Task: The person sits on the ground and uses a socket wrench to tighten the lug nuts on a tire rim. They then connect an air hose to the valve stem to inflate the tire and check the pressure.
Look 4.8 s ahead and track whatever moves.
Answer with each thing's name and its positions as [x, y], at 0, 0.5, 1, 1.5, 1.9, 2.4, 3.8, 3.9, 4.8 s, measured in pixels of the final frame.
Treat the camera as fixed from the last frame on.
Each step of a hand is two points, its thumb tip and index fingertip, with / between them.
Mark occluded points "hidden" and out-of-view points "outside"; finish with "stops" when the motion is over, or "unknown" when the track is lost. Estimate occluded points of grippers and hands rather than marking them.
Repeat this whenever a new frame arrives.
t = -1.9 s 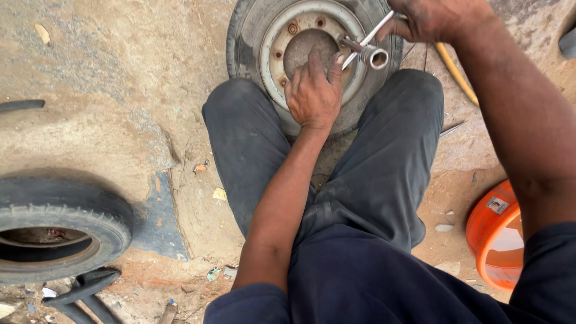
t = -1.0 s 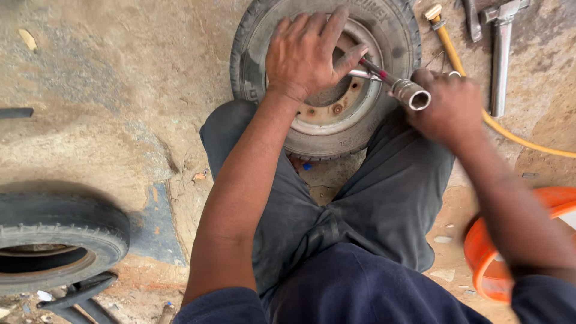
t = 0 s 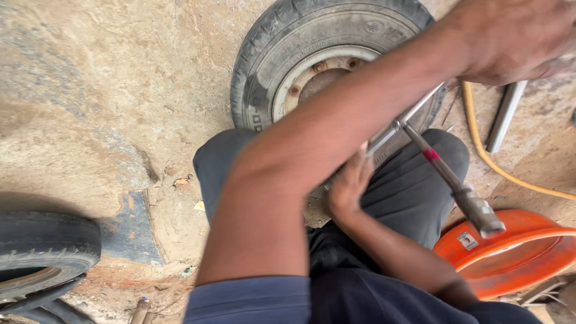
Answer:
chrome cross socket wrench with red bands: [400, 123] [396, 109] [392, 108] [402, 109] [397, 122] [400, 129] [379, 131] [384, 123] [376, 130]
small tire on a pale metal rim: [336, 97] [336, 97] [336, 97] [336, 97] [336, 97] [336, 97] [349, 58] [351, 51] [350, 64]
left hand: [555, 52]/[552, 24] [380, 155]/[356, 122] [377, 143]/[359, 110] [377, 140]/[351, 91] [345, 126]/[334, 115] [334, 142]/[306, 116] [277, 48]/[237, 41] [278, 45]/[238, 37] [277, 53]/[241, 47]
right hand: [362, 149]/[354, 145] [418, 103]/[402, 61] [393, 100]/[438, 75] [409, 116]/[446, 90] [380, 143]/[397, 116] [377, 125]/[390, 123] [350, 127]/[358, 105] [360, 133]/[368, 114] [360, 120]/[391, 94]

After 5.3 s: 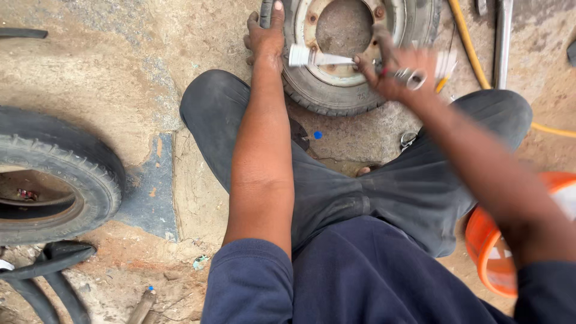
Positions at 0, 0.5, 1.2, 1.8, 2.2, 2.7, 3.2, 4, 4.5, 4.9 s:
chrome cross socket wrench with red bands: [376, 63] [369, 84] [375, 91] [364, 101] [365, 95] [372, 76] [389, 34] [380, 57] [386, 64] [366, 46]
small tire on a pale metal rim: [347, 29] [347, 38] [349, 47] [346, 52] [346, 44] [347, 39] [344, 8] stops
left hand: [278, 11]/[253, 16] [284, 5]/[250, 4] [290, 13]/[252, 9] [289, 9]/outside [292, 6]/outside [313, 27]/outside [345, 62]/[315, 49] outside outside [323, 56]/[311, 49]
right hand: [358, 65]/[383, 17] [345, 97]/[365, 52] [378, 94]/[371, 67] [354, 107]/[357, 89] [351, 93]/[364, 85] [364, 77]/[372, 70] [387, 45]/[385, 13] [390, 80]/[397, 73] [372, 94]/[386, 77] [387, 39]/[376, 9]

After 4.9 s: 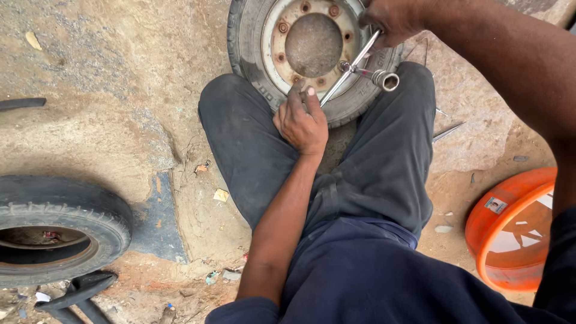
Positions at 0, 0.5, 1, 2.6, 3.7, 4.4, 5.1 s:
chrome cross socket wrench with red bands: [354, 68] [371, 111] [365, 72] [363, 98] [348, 86] [355, 91] [355, 81]
right hand: [375, 55]/[361, 27] [345, 134]/[348, 128] [387, 48]/[374, 9] [348, 120]/[359, 104] [352, 87]/[365, 39] [360, 89]/[391, 62] [338, 101]/[344, 70]

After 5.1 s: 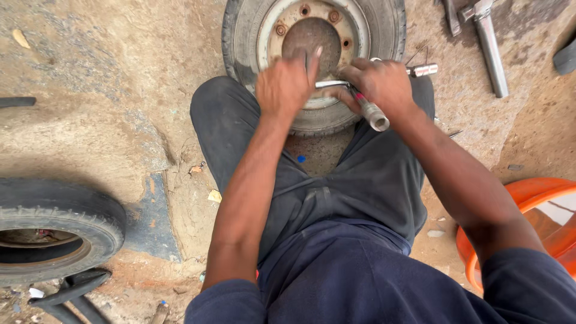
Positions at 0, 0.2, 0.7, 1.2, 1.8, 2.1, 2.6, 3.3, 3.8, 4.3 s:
chrome cross socket wrench with red bands: [351, 85] [354, 83] [381, 4] [366, 23] [346, 1] [329, 20] [331, 8] [342, 15] [310, 18] [291, 8]
left hand: [318, 54]/[302, 61] [313, 66]/[298, 40] [263, 48]/[246, 32] [248, 47]/[241, 34] outside outside outside outside outside/[222, 9] [244, 30]/[238, 31]
right hand: [333, 104]/[340, 73] [335, 85]/[347, 75] outside [338, 37]/[358, 15] [314, 15]/outside [366, 28]/[390, 20] [372, 25]/[413, 22] [327, 24]/[342, 11] [296, 33]/[314, 17] [298, 29]/[299, 11]

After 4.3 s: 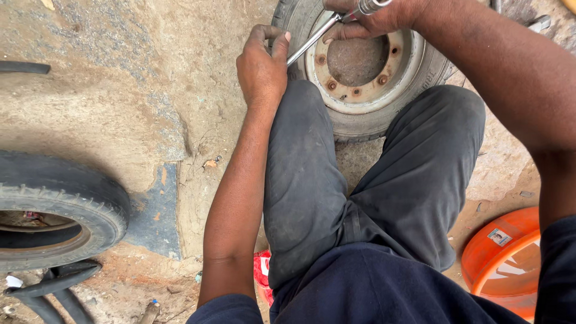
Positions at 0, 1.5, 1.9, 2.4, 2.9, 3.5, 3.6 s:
chrome cross socket wrench with red bands: [337, 18] [313, 30] [321, 35] [324, 45] [325, 48] [318, 71] [317, 70]
left hand: [286, 37]/[278, 38] [248, 5]/[242, 9] [258, 5]/[250, 14] outside [270, 28]/[250, 6] [219, 187]/[219, 177] [218, 183]/[218, 172]
right hand: [340, 40]/[342, 21] [342, 22]/[362, 3] [347, 40]/[378, 21] [358, 54]/[388, 59] [297, 52]/[316, 35] [297, 70]/[317, 73] [297, 71]/[317, 73]

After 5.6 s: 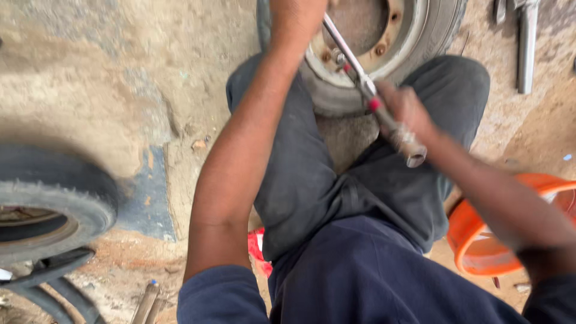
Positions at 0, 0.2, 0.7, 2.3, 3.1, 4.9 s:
chrome cross socket wrench with red bands: [364, 81] [356, 78] [347, 78] [398, 62] [401, 62] outside
right hand: [368, 108]/[368, 98] [374, 101]/[372, 88] [361, 92]/[368, 85] [417, 77]/[419, 62] [415, 76]/[424, 65] [424, 1]/outside

